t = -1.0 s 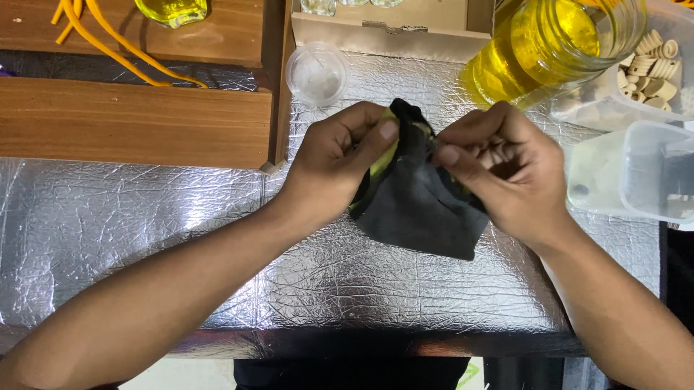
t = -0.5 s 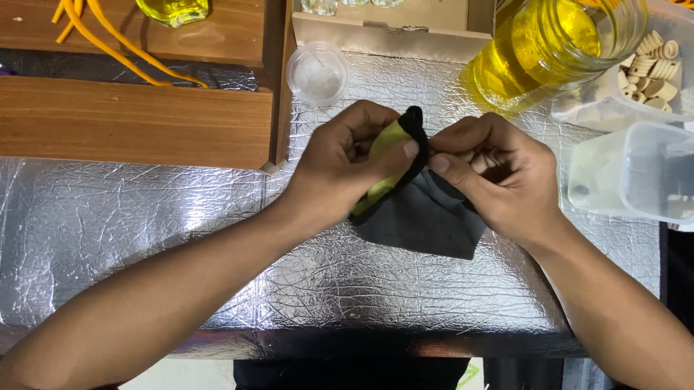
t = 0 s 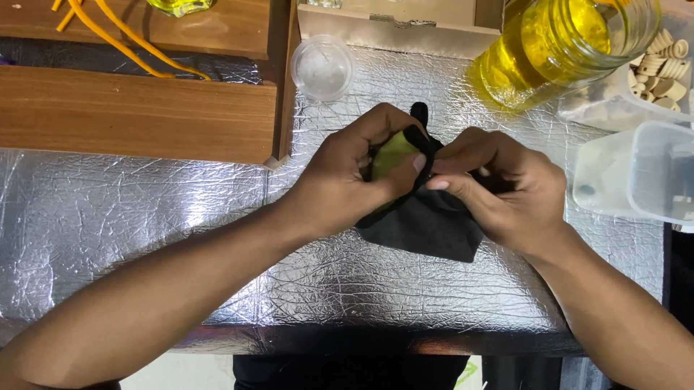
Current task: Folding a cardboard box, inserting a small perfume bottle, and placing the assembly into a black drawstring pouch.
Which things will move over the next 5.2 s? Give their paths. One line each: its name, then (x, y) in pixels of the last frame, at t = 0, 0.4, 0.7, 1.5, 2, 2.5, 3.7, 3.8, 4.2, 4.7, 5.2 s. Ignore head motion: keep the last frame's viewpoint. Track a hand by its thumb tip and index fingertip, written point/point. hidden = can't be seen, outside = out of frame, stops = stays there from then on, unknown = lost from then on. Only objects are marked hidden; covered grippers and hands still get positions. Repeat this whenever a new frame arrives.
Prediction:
small clear glass bottle: hidden hidden (442, 146) (446, 141) (434, 150) (431, 156) (434, 161) (432, 158) hidden hidden hidden
left hand: (422, 164)/(418, 148) (419, 155)/(415, 144) (429, 168)/(428, 123) (427, 168)/(435, 115) (402, 129)/(405, 143) (408, 145)/(413, 126) (414, 155)/(428, 149) (414, 154)/(428, 144) (418, 155)/(435, 149) (424, 165)/(438, 145) (422, 174)/(429, 135)
right hand: (431, 185)/(444, 177) (435, 175)/(443, 154) (455, 146)/(458, 132) (464, 140)/(469, 131) (448, 163)/(459, 139) (434, 174)/(448, 157) (438, 175)/(453, 168) (436, 171)/(453, 164) (431, 174)/(447, 154) (435, 175)/(451, 156) (437, 170)/(448, 156)

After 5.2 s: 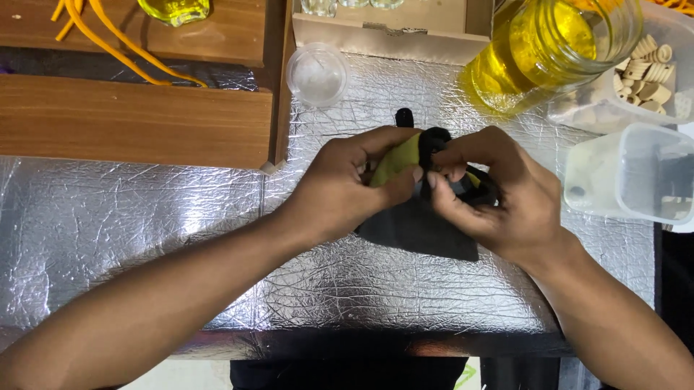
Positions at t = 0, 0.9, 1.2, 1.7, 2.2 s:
small clear glass bottle: hidden hidden hidden (429, 140) (440, 150)
left hand: (418, 178)/(425, 139) (416, 168)/(422, 153) (416, 168)/(416, 152) (403, 143)/(423, 122) (406, 152)/(426, 130)
right hand: (432, 173)/(443, 159) (426, 177)/(437, 162) (435, 167)/(443, 150) (450, 145)/(463, 137) (451, 156)/(467, 142)

